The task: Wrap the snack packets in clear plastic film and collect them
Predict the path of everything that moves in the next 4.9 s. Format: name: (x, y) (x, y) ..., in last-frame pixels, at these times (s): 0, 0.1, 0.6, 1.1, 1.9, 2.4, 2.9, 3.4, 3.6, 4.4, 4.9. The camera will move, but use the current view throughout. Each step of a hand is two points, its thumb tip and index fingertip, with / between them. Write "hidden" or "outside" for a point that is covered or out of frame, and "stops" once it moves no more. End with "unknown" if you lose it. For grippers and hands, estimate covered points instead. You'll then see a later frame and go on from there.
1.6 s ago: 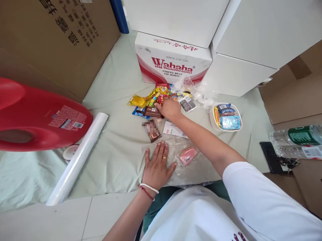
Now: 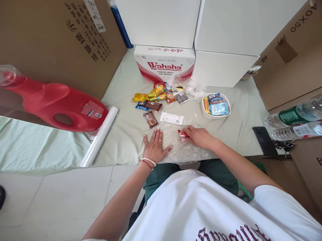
small red snack packet: (183, 135) (181, 137) (185, 135) (186, 136) (176, 137) (176, 138) (179, 137) (179, 137) (179, 137) (179, 136) (174, 138)
clear plastic film sheet: (184, 149) (184, 149) (184, 147) (184, 148) (179, 148) (177, 149) (180, 146) (176, 138) (176, 135) (176, 135) (177, 138)
left hand: (171, 145)/(162, 131) (171, 145)/(162, 131) (171, 145)/(163, 131) (172, 148)/(163, 131) (173, 150)/(164, 132) (171, 149)/(164, 132) (159, 162)/(165, 150) (157, 145)/(155, 149) (151, 138)/(148, 138) (172, 146)/(179, 137) (169, 146)/(176, 140)
right hand: (187, 138)/(184, 132) (186, 139)/(184, 133) (189, 141)/(183, 131) (191, 140)/(186, 132) (181, 142)/(175, 133) (179, 150)/(173, 135) (203, 159)/(196, 154) (198, 133)/(193, 132) (198, 123)/(195, 119) (172, 123)/(172, 123) (179, 143)/(173, 143)

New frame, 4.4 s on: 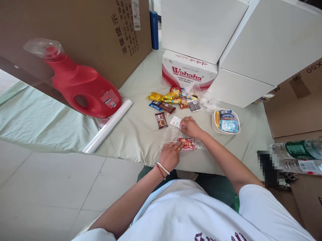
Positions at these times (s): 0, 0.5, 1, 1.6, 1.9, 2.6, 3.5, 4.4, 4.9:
small red snack packet: (187, 143) (181, 144) (184, 144) (184, 144) (190, 145) (188, 144) (186, 144) (178, 142) (193, 140)
clear plastic film sheet: (183, 141) (183, 144) (185, 144) (189, 145) (192, 144) (192, 145) (188, 145) (178, 142) (193, 140)
left hand: (178, 151)/(185, 143) (174, 151)/(182, 146) (166, 142)/(169, 144) (181, 144)/(181, 143) (187, 147)/(190, 143) (187, 155)/(191, 143) (189, 158)/(197, 147) (170, 159)/(177, 155) (176, 151)/(176, 144)
right hand: (182, 129)/(181, 128) (185, 150)/(179, 149) (185, 152)/(176, 150) (187, 155)/(177, 151) (195, 156)/(186, 154) (211, 147)/(212, 135) (203, 148)/(204, 145) (173, 146)/(180, 141) (194, 140)/(193, 136)

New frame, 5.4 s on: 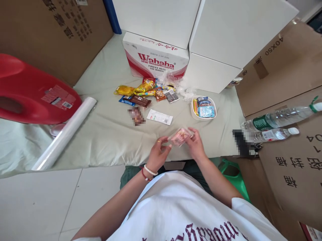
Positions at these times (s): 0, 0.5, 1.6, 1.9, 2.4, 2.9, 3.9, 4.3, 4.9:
small red snack packet: (180, 137) (198, 104) (197, 117) (197, 122) (197, 122) (196, 122) (178, 146) (206, 115) (197, 102)
clear plastic film sheet: (180, 137) (198, 104) (197, 118) (196, 123) (196, 123) (196, 122) (178, 146) (206, 115) (197, 102)
crumpled clear plastic film sheet: (188, 94) (188, 94) (190, 107) (197, 101) (169, 149) (187, 123) (173, 150) (153, 151) (145, 158)
left hand: (170, 144)/(167, 138) (138, 146)/(138, 141) (151, 141)/(153, 142) (160, 148)/(160, 151) (173, 145)/(173, 146) (191, 124)/(191, 121) (183, 138)/(180, 141) (159, 140)/(158, 145) (149, 152)/(150, 151)
right hand: (186, 133)/(190, 127) (196, 99)/(198, 97) (194, 114)/(193, 111) (204, 99)/(203, 99) (189, 143)/(186, 142) (203, 113)/(202, 114) (180, 153)/(177, 140) (207, 114)/(212, 108) (201, 99)/(201, 98)

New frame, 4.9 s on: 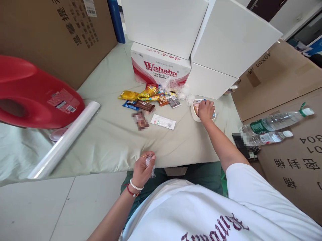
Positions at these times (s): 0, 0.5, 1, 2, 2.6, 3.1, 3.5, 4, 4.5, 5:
small red snack packet: (198, 107) hidden hidden (203, 98) stops
clear plastic film sheet: (198, 107) hidden hidden (203, 98) stops
crumpled clear plastic film sheet: (150, 163) (151, 163) (149, 160) (172, 159) (174, 159) (170, 159) (176, 165) (180, 155) (176, 153) (170, 146)
white bowl of snacks: (203, 110) (207, 110) (206, 101) stops
left hand: (154, 156)/(154, 155) (158, 158)/(156, 158) (142, 152)/(148, 149) (160, 149)/(166, 143) (162, 148)/(168, 154) (169, 155)/(165, 156) (172, 154)/(172, 165) (169, 155)/(172, 156) (163, 148)/(166, 149) (146, 144)/(144, 137)
right hand: (202, 104)/(201, 103) (198, 116)/(199, 106) (195, 104)/(197, 97) (182, 155)/(181, 154) (182, 157)/(181, 152) (190, 147)/(188, 148) (179, 157)/(178, 151) (202, 142)/(204, 140) (181, 146)/(181, 145) (188, 133)/(191, 133)

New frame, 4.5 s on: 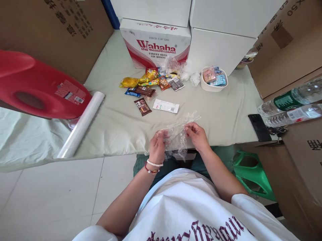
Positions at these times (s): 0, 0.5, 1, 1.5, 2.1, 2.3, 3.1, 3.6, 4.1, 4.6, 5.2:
crumpled clear plastic film sheet: (178, 136) (173, 130) (179, 131) (182, 129) (180, 133) (180, 132) (179, 133) (178, 132) (177, 134) (181, 136) (175, 135)
orange-brown cookie packet: (165, 84) (165, 84) (165, 84) (165, 84) (165, 84) (165, 84) (165, 84) (165, 84) (164, 84) (171, 125) (171, 129)
left hand: (163, 131)/(168, 132) (148, 128)/(147, 123) (163, 123)/(161, 119) (163, 125)/(158, 116) (164, 127)/(155, 117) (164, 127)/(155, 117) (163, 128)/(156, 116) stops
right hand: (183, 128)/(185, 128) (192, 115)/(196, 116) (195, 117)/(195, 118) (200, 117)/(200, 119) (201, 136)/(200, 137) (202, 140)/(204, 140) (196, 125)/(193, 121) (189, 99)/(187, 97) (167, 87)/(165, 79) (178, 130)/(167, 122) (163, 79)/(162, 78)

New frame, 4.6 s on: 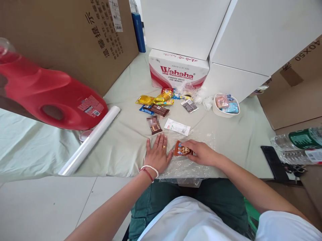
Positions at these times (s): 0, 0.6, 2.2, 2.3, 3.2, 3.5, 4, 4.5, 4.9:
crumpled clear plastic film sheet: (191, 163) (186, 160) (185, 159) (185, 161) (185, 163) (185, 163) (185, 158) (186, 157) (189, 149)
red and cream snack packet: (168, 92) (168, 92) hidden hidden (179, 149) (185, 150) (190, 149) stops
left hand: (172, 150)/(168, 137) (172, 151)/(168, 138) (172, 150)/(168, 137) (172, 150)/(168, 137) (171, 150)/(167, 136) (171, 149)/(167, 136) (162, 149)/(164, 142) (164, 169)/(171, 157) (166, 145)/(165, 149)
right hand: (190, 156)/(180, 146) (178, 100)/(177, 98) unknown

